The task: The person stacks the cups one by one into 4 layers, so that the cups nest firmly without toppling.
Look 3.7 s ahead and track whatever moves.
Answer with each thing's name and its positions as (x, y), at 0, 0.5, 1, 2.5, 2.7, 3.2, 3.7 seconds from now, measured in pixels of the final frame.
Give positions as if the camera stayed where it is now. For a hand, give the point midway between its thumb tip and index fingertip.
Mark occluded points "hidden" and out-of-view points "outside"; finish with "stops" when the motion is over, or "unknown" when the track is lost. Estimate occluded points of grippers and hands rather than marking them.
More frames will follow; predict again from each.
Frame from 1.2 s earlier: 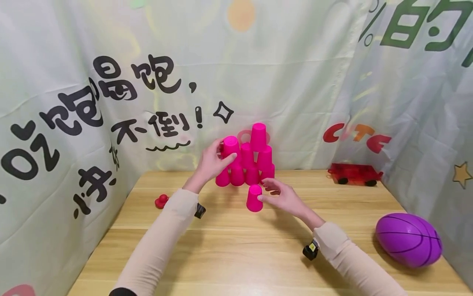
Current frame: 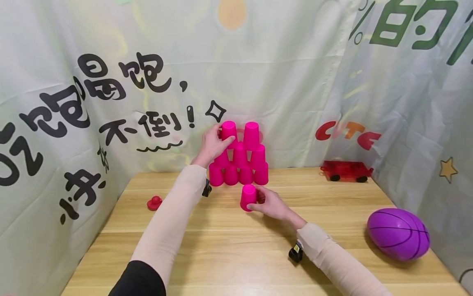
pink plastic cup: (248, 197) (249, 198) (250, 190) (245, 115) (244, 112) (241, 110) (240, 111)
left hand: (233, 130) (234, 130) (213, 143) (215, 166) stops
right hand: (252, 198) (252, 198) (255, 191) (248, 117) (246, 115) stops

